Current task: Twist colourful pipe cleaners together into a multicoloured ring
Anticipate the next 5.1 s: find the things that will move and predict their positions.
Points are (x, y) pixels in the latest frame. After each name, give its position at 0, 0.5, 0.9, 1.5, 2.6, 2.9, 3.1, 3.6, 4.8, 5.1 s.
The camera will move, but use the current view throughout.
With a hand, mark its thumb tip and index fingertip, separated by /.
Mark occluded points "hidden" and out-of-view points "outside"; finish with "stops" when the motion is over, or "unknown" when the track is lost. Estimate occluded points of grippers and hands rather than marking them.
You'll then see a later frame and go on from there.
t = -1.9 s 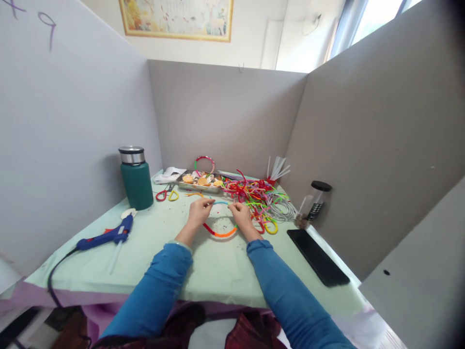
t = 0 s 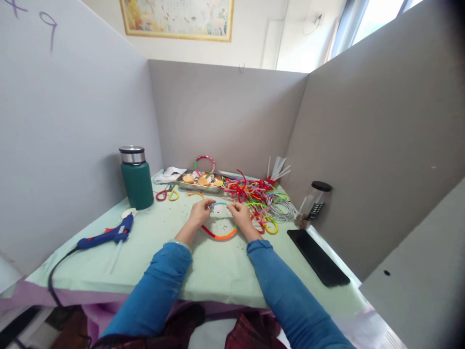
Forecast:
left hand: (211, 210)/(215, 203) (214, 208)/(215, 205) (214, 205)/(213, 210) (209, 201)/(210, 205) (210, 206)/(214, 206) (210, 206)/(212, 204) (211, 207)/(213, 208) (213, 209)/(213, 213) (215, 208)/(215, 207) (214, 206)/(213, 211)

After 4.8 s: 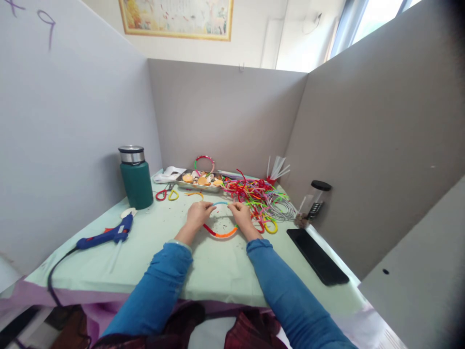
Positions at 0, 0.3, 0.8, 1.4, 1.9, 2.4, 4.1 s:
multicoloured pipe cleaner ring: (228, 235) (228, 237) (228, 238) (229, 236) (229, 235) (229, 237) (227, 225)
right hand: (230, 206)/(230, 210) (230, 206)/(230, 211) (229, 206)/(229, 210) (230, 205)/(229, 209) (230, 205)/(230, 210) (231, 204)/(230, 208) (233, 186)/(230, 186)

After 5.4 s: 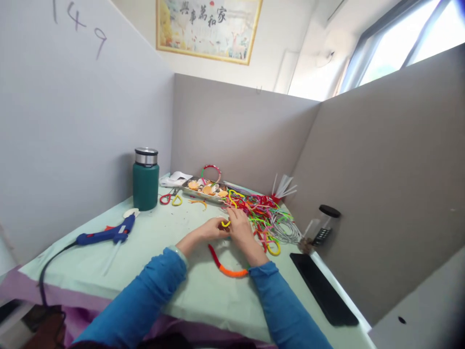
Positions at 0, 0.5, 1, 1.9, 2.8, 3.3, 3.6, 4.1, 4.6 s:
yellow pipe cleaner: (228, 222) (231, 223) (224, 212) (225, 223) stops
left hand: (229, 235)/(230, 231) (227, 229)/(222, 235) (208, 206)/(206, 215) (225, 221)/(226, 218) (222, 220)/(225, 220) (223, 220)/(224, 220) (223, 223)/(224, 224) (223, 225)/(224, 227) (223, 221)/(224, 223)
right hand: (232, 221)/(227, 210) (232, 222)/(230, 220) (242, 222)/(240, 222) (227, 225)/(227, 230) (233, 220)/(232, 230) (230, 222)/(230, 229) (232, 224)/(228, 225) (232, 227)/(229, 228) (236, 217)/(233, 219)

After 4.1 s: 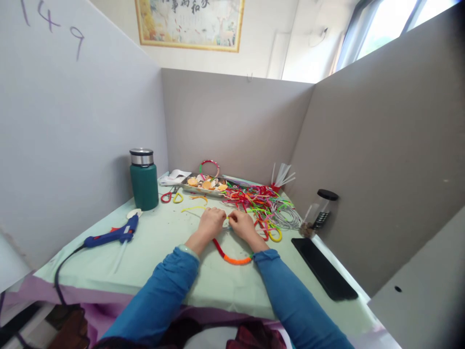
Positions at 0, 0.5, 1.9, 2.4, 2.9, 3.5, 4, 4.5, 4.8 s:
right hand: (232, 219)/(229, 220) (235, 209)/(232, 211) (232, 210)/(233, 216) (230, 214)/(229, 215) (231, 218)/(230, 220) (232, 211)/(232, 213) stops

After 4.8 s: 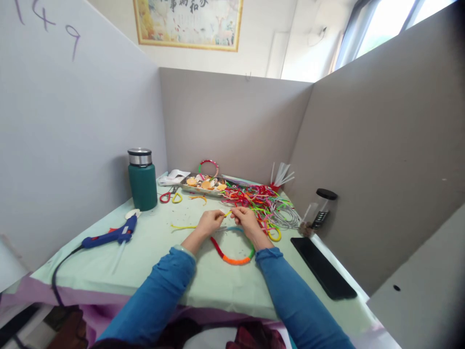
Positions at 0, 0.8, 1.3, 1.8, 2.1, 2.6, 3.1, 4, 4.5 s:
yellow pipe cleaner: (227, 214) (229, 214) (230, 211) (232, 209) (237, 209) (239, 208) (236, 214) (240, 212) (239, 207)

